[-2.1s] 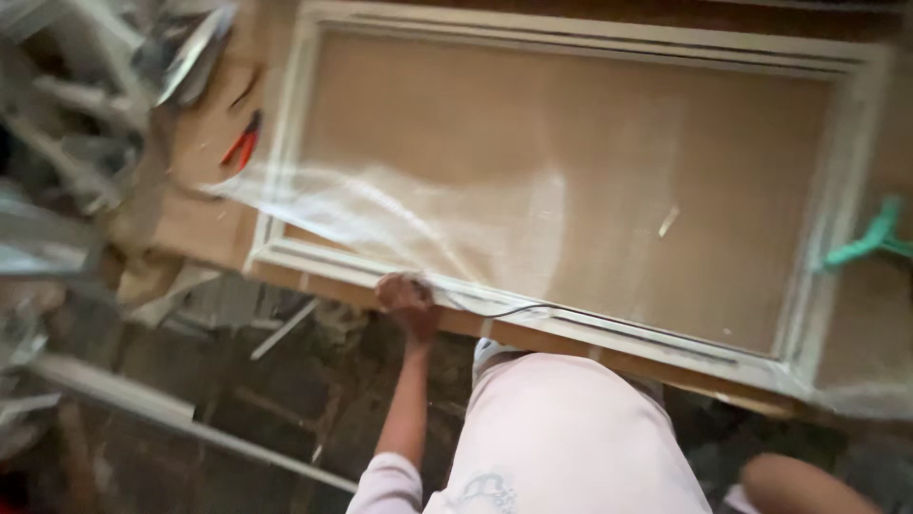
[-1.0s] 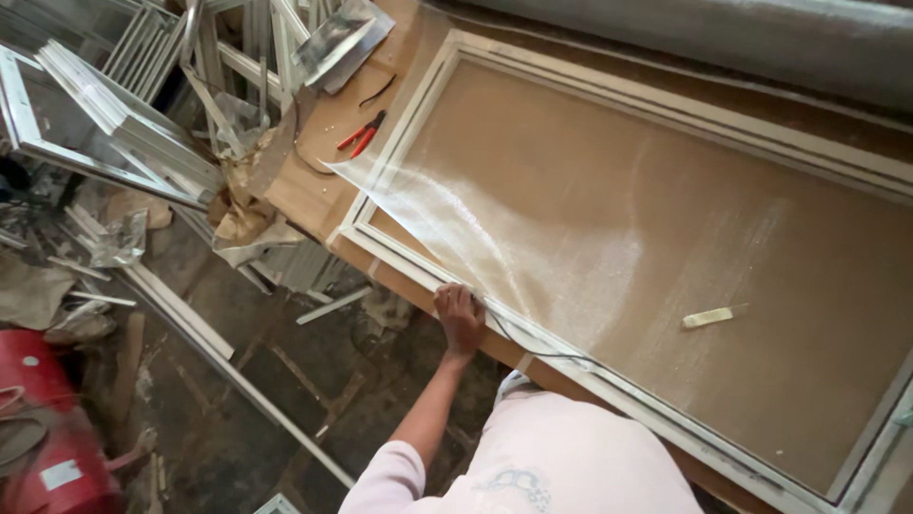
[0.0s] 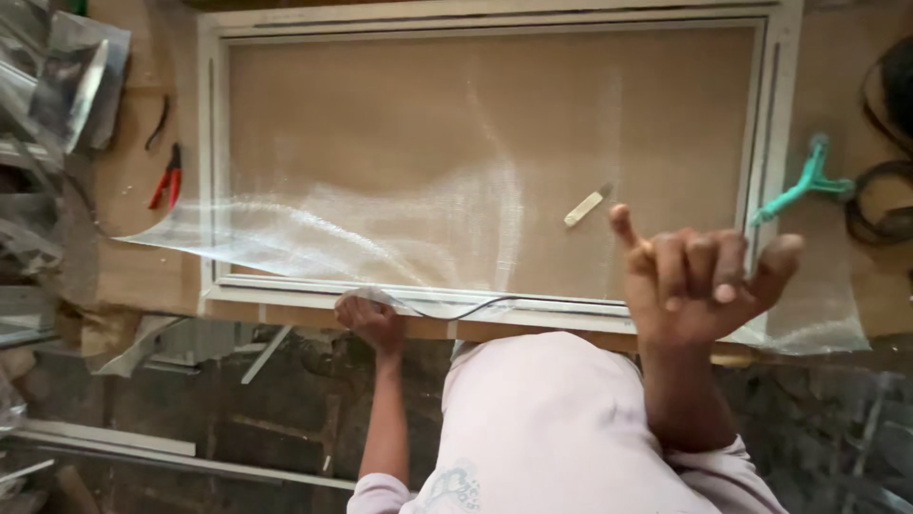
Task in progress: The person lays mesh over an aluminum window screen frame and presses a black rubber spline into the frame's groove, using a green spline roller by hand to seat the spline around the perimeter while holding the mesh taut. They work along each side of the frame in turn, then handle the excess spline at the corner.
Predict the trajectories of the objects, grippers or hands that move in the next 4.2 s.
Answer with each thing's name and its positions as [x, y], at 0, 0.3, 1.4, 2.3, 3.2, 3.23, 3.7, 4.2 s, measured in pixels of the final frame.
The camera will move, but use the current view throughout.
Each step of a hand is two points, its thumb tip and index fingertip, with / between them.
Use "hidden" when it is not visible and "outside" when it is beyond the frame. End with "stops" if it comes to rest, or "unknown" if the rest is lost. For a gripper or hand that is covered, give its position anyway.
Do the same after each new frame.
cream-handled knife: [586, 207] [586, 207] [598, 219] [571, 284] [558, 286] [558, 287] [555, 295] [554, 293]
black rubber spline: [445, 317] [445, 317] [516, 271] [534, 275] [534, 276] [535, 276] [542, 285] [539, 286]
left hand: [378, 292]/[372, 290] [377, 288]/[370, 290] [530, 269]/[538, 263] [547, 278]/[551, 270] [545, 278]/[544, 269] [546, 280]/[546, 270] [550, 288]/[556, 279] [549, 290]/[553, 279]

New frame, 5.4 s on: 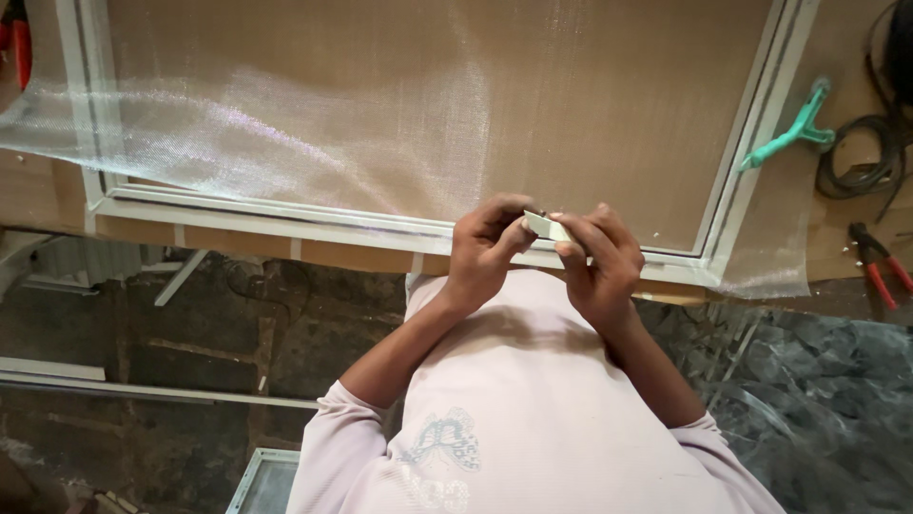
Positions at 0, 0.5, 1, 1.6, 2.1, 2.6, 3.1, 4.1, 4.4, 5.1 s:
cream-handled knife: [556, 231] [557, 233] [562, 234] [553, 233] [556, 231] [619, 198] [574, 222] [682, 157] [618, 207] [560, 297]
black rubber spline: [519, 218] [517, 217] [520, 214] [519, 219] [521, 220] [506, 224] [522, 226] [510, 231] [453, 241] [439, 252]
left hand: [529, 222]/[534, 215] [524, 222]/[533, 216] [523, 220]/[533, 220] [521, 227]/[532, 225] [521, 227]/[531, 227] [514, 228]/[521, 225] [534, 228]/[532, 222] [529, 233]/[527, 226] [533, 260]/[535, 250] [525, 293]/[538, 275]
right hand: [552, 241]/[560, 214] [554, 239]/[559, 218] [558, 239]/[561, 218] [553, 240]/[556, 219] [554, 237]/[556, 219] [621, 209]/[609, 192] [556, 219]/[552, 217] [677, 164]/[671, 172] [631, 212]/[627, 206] [553, 305]/[562, 295]

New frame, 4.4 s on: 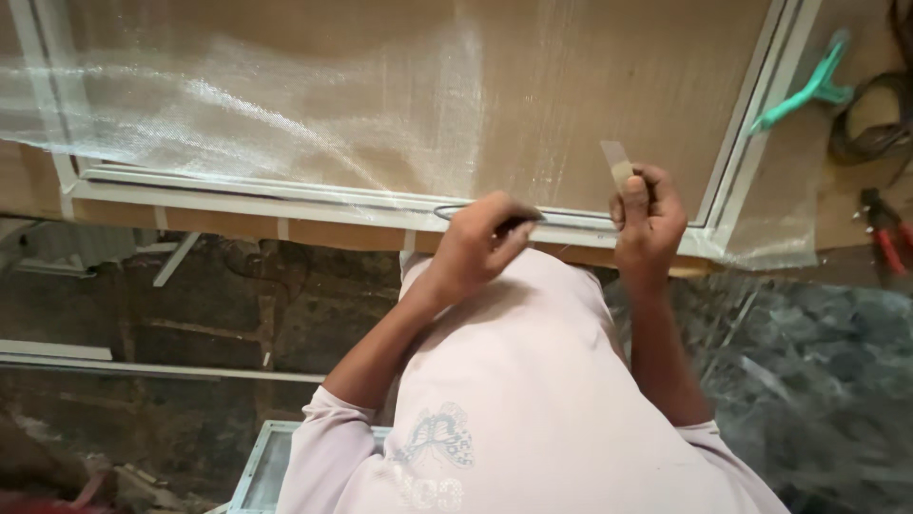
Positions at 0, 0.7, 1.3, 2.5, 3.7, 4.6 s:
cream-handled knife: [622, 173] [563, 268] [551, 268] [543, 268] [573, 265] [840, 169]
black rubber spline: [445, 211] [460, 225] [458, 225] [470, 230] [475, 246] [412, 239]
left hand: [530, 231]/[532, 219] [524, 264]/[537, 246] [528, 261]/[540, 244] [534, 260]/[541, 246] [535, 281]/[535, 270] [357, 189]/[347, 177]
right hand: [636, 177]/[631, 171] [553, 276]/[561, 266] [541, 268]/[551, 259] [536, 274]/[547, 255] [548, 278]/[547, 272] [811, 153]/[830, 146]

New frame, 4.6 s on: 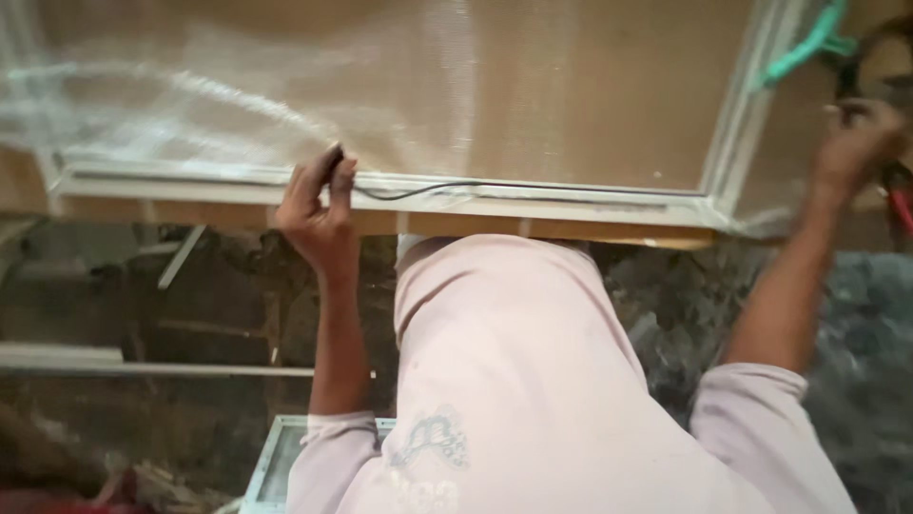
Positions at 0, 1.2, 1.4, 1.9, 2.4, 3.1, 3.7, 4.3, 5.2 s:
cream-handled knife: [853, 114] [868, 88] stops
green spline roller: [810, 43] [502, 134] [494, 143] [487, 143] [443, 139] [472, 141] [419, 133] [418, 121] [516, 194]
black rubber spline: [399, 194] [405, 234] [428, 240] [441, 227] [452, 207] [362, 262] [362, 262] [362, 262] [409, 224]
left hand: [347, 161]/[336, 149] [444, 242]/[423, 236] [502, 247]/[493, 248] [505, 209]/[496, 221] [510, 203]/[504, 217] [429, 158]/[418, 181] [430, 211]/[421, 215] [428, 221]/[416, 230] [400, 214]/[415, 218]
right hand: [822, 104]/[841, 95] [492, 165]/[492, 156] [487, 171]/[487, 160] [482, 171]/[495, 156] [453, 166]/[458, 154] [470, 170]/[483, 161] [427, 166]/[436, 152] [415, 155]/[415, 146] [508, 198]/[514, 186]

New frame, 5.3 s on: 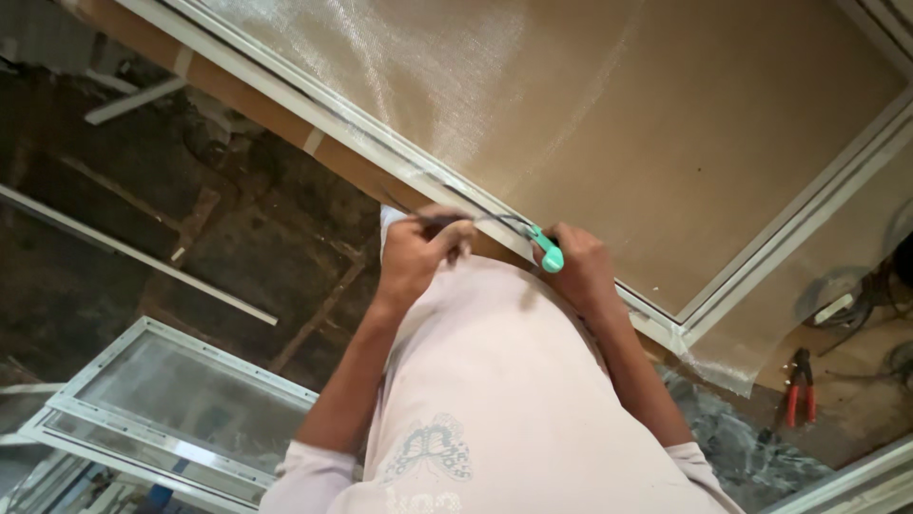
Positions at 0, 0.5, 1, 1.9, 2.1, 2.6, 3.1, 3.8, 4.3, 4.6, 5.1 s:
green spline roller: [544, 247] [544, 242] [533, 251] [517, 239] [524, 245] [501, 233] [560, 268] [602, 285] [600, 275] [566, 263] [516, 237]
black rubber spline: [464, 218] [454, 181] [451, 179] [444, 198] [444, 198] [444, 198] [444, 198] [444, 198] [442, 188] [446, 200] [438, 196]
left hand: [460, 216]/[466, 219] [427, 161]/[411, 163] [427, 152]/[419, 163] [456, 204]/[450, 227] [461, 208]/[450, 228] [464, 220]/[459, 237] [464, 214]/[457, 232] [482, 223]/[472, 242] [404, 187]/[404, 196] [413, 208]/[411, 209] [383, 187]/[387, 191]
right hand: [534, 243]/[548, 239] [529, 240]/[548, 239] [518, 237]/[538, 237] [502, 232]/[520, 230] [508, 237]/[527, 236] [480, 219]/[499, 218] [534, 257]/[553, 256] [594, 285]/[610, 282] [583, 274]/[602, 273] [549, 262]/[566, 258] [502, 233]/[517, 229]

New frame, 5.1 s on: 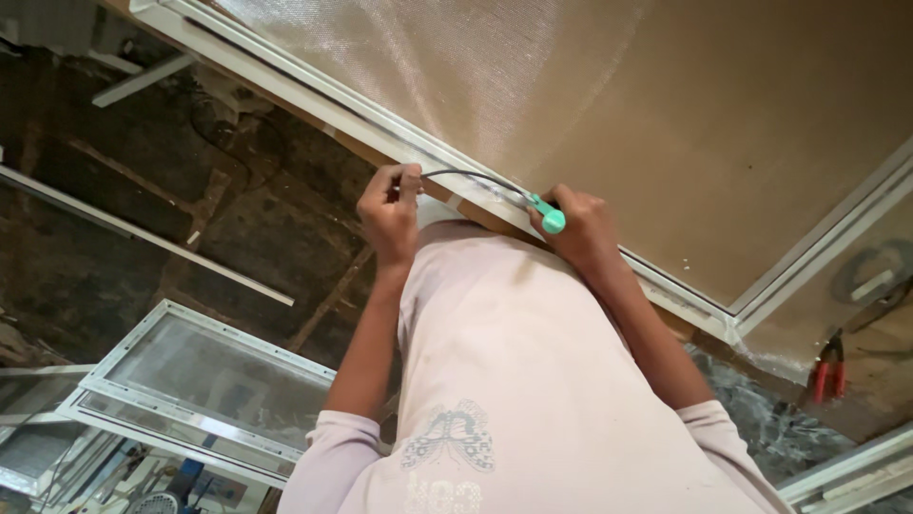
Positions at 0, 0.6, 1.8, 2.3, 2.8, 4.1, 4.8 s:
green spline roller: [546, 214] [543, 213] [549, 150] [516, 138] [573, 203] [538, 182] [630, 127]
black rubber spline: [464, 173] [462, 160] [462, 160] [462, 160] [462, 160] [462, 160] [447, 130]
left hand: [408, 165]/[411, 169] [437, 179]/[423, 195] [460, 182]/[463, 193] [468, 183]/[468, 193] [465, 180]/[463, 190] [469, 188]/[470, 196] [489, 152]/[467, 165]
right hand: [531, 210]/[547, 207] [525, 207]/[542, 204] [519, 177]/[528, 167] [500, 168]/[507, 159] [546, 207]/[551, 195] [519, 192]/[528, 185] [581, 154]/[588, 154]

